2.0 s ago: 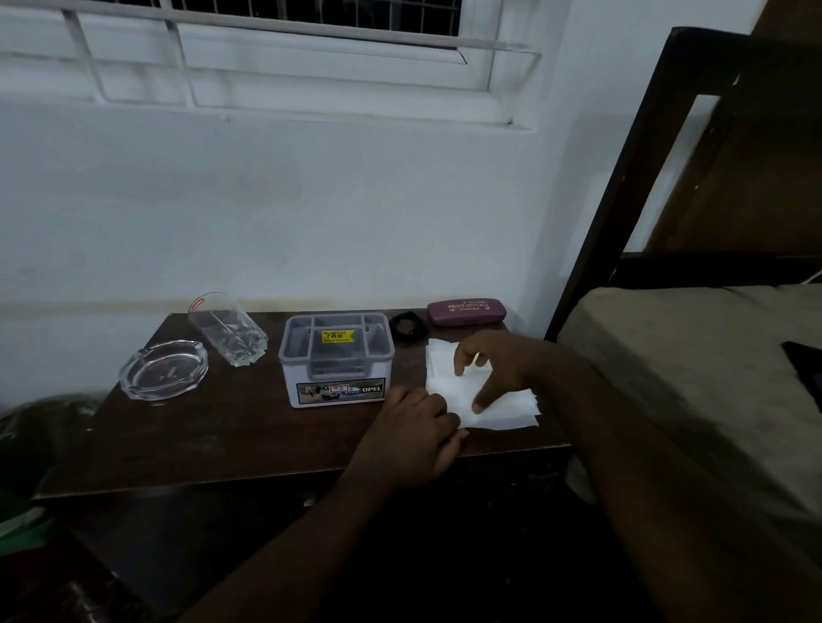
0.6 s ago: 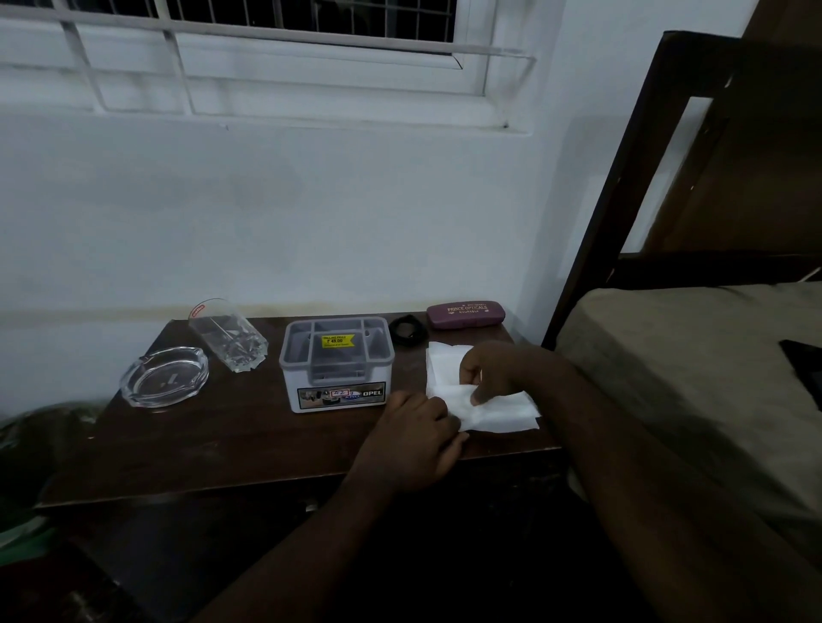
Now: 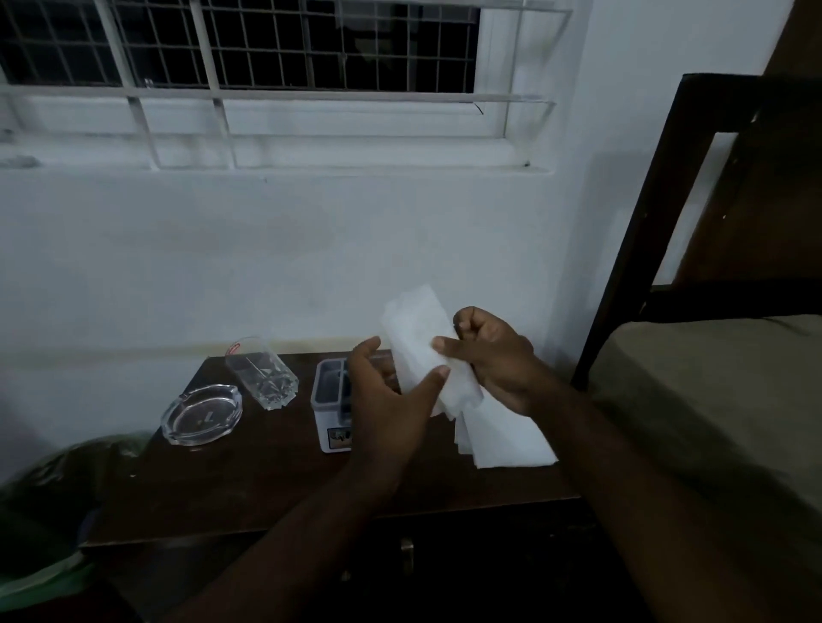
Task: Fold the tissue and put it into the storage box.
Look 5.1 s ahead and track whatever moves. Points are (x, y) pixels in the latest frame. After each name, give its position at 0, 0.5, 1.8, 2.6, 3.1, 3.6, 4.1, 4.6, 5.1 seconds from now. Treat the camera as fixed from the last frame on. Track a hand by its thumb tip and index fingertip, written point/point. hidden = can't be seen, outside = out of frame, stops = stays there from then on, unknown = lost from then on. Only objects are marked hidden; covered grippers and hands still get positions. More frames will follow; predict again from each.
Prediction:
white paper tissue: (426, 347) (420, 303) (402, 340) (406, 358) stops
white paper tissue: (506, 437) (506, 437) (506, 437) (519, 419) (518, 421) (518, 420) (510, 422) (511, 430) (514, 428)
grey plastic storage box: (334, 405) (334, 405) (375, 403) (367, 404) stops
left hand: (445, 367)/(383, 334) (405, 341)/(399, 339) (420, 390)/(399, 376) (488, 449)/(488, 438) (490, 450)/(491, 434) (490, 451)/(491, 435) (494, 451)/(480, 452) (483, 460)/(475, 461) (483, 464)/(475, 467)
right hand: (435, 344)/(459, 336) (400, 305)/(419, 297) (402, 340)/(405, 306) (493, 395)/(482, 381) (490, 402)/(485, 391) (497, 405)/(486, 387) (514, 429)/(503, 412) (500, 434)/(497, 425) (510, 423)/(497, 418)

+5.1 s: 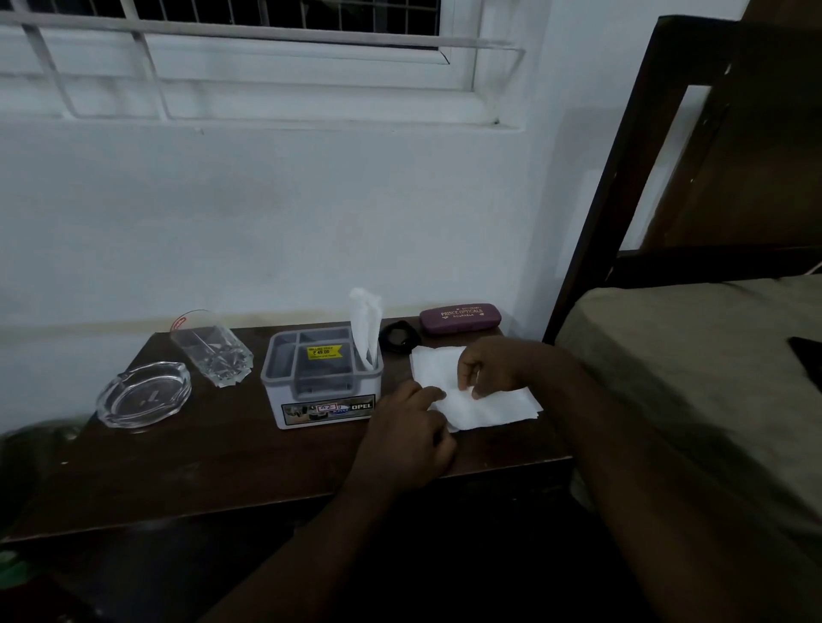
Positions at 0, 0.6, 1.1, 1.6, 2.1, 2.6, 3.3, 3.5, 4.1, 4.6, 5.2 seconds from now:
white paper tissue: (475, 398) (486, 378) (380, 316) (306, 287) (319, 295) (316, 303) (323, 308) stops
left hand: (446, 435)/(438, 438) (450, 406)/(447, 385) (334, 312)/(326, 309) (280, 332)/(299, 317) (304, 336)/(308, 332) (310, 336)/(312, 320) (308, 339)/(310, 329) (308, 344)/(310, 329) (424, 385)/(428, 385) (452, 414)/(457, 395) (454, 417)/(450, 419)
right hand: (475, 393)/(462, 387) (472, 363)/(466, 360) (420, 320)/(415, 290) (318, 262)/(305, 236) (336, 278)/(321, 255) (326, 287)/(312, 264) (329, 308)/(319, 285) (334, 315)/(324, 288) (480, 322)/(473, 321) (468, 355)/(470, 343) (480, 364)/(474, 356)

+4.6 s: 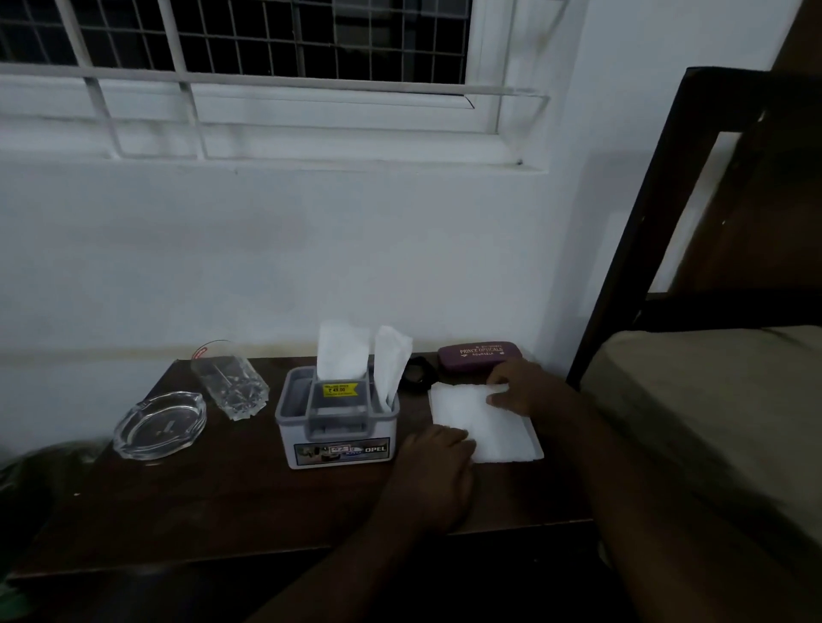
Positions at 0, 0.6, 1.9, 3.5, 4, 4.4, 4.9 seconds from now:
white paper tissue: (485, 421) (487, 428) (488, 445) (474, 343) (373, 349) (307, 349) (327, 353)
left hand: (470, 463)/(475, 442) (471, 467)/(467, 468) (474, 473)/(456, 487) (456, 338)/(427, 291) (344, 318)/(311, 292) (266, 317)/(229, 324) (263, 372)/(284, 368)
right hand: (487, 397)/(489, 383) (500, 408)/(493, 399) (494, 441)/(491, 433) (479, 327)/(428, 345) (361, 354)/(371, 288) (276, 365)/(279, 354) (305, 344)/(298, 319)

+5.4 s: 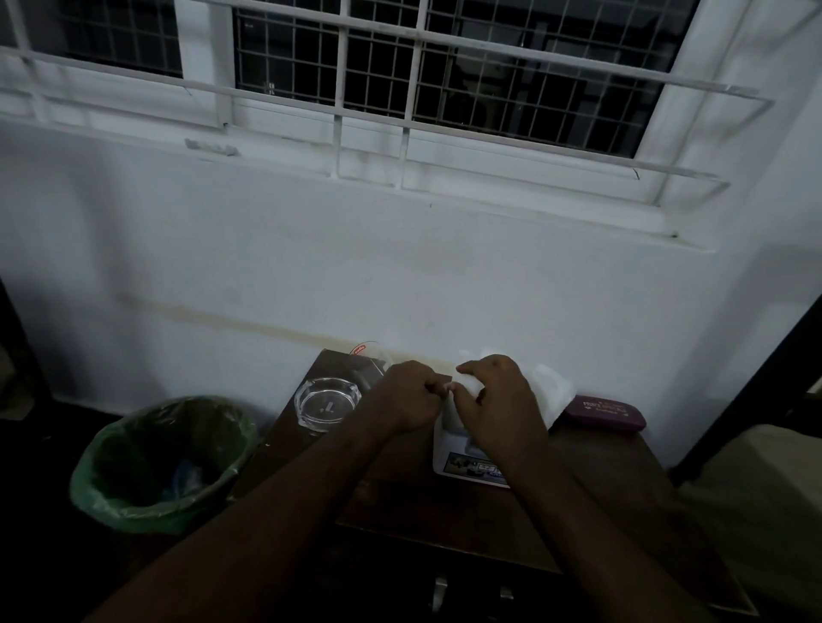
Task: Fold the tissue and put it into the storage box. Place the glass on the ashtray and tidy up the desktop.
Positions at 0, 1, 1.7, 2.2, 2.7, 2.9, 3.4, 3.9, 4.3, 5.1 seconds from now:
white paper tissue: (461, 392) (451, 341) stops
grey plastic storage box: (467, 450) (486, 414) (476, 383) stops
clear drinking glass: (369, 364) (369, 364) (369, 364) (369, 364) (369, 364) (377, 379) (382, 380) (386, 330) (381, 346) (379, 345)
clear glass ashtray: (327, 403) (327, 403) (327, 403) (327, 403) (327, 403) (335, 403) (337, 401) (374, 377) stops
left hand: (441, 394)/(440, 405) (462, 474)/(457, 401) (467, 419)/(454, 359) (473, 417)/(453, 356) (363, 418)/(339, 358) (344, 443)/(309, 369) (338, 438)/(321, 379) (388, 383)/(375, 380) (388, 390)/(361, 367) (386, 379)/(362, 365)
right hand: (456, 385)/(458, 372) (486, 479)/(520, 411) (482, 432)/(502, 372) (484, 419)/(508, 357) (390, 370)/(405, 345) (357, 361)/(388, 334) (349, 368)/(382, 359) (362, 322)/(404, 300) (361, 341)/(400, 318) (350, 360)/(403, 322)

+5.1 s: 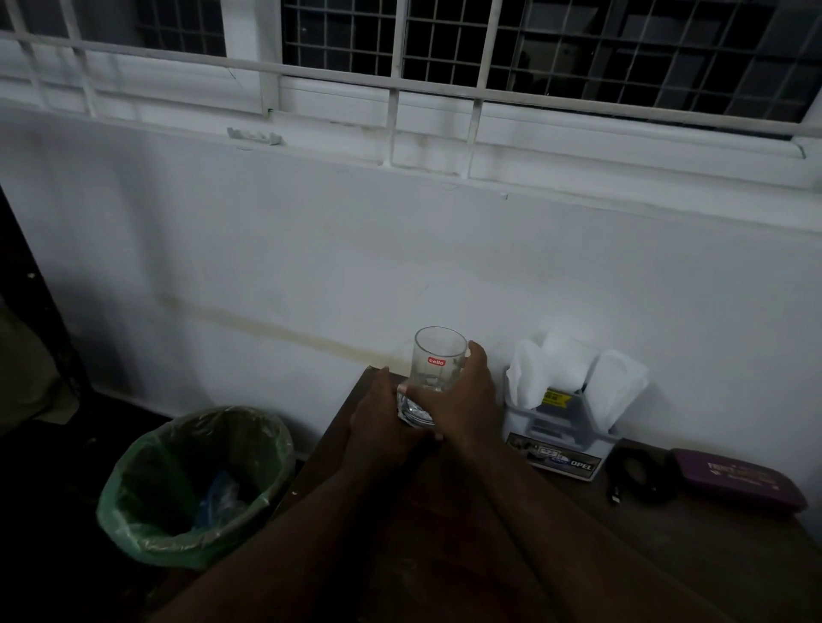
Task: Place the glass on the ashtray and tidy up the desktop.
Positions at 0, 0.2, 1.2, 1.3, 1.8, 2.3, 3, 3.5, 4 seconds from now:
left hand: (441, 414)/(413, 390) (436, 412)/(425, 404) (537, 512)/(504, 433) (540, 507)/(504, 428) (540, 506)/(502, 425) (533, 501)/(498, 426) (529, 502)/(499, 429) (540, 503)/(497, 429) (530, 501)/(497, 437)
right hand: (398, 390)/(464, 343) (411, 415)/(476, 364) (556, 509)/(625, 451) (553, 505)/(621, 448) (599, 494)/(640, 459) (735, 516)/(746, 460) (723, 533)/(743, 492) (725, 532)/(752, 494) (723, 534)/(757, 493)

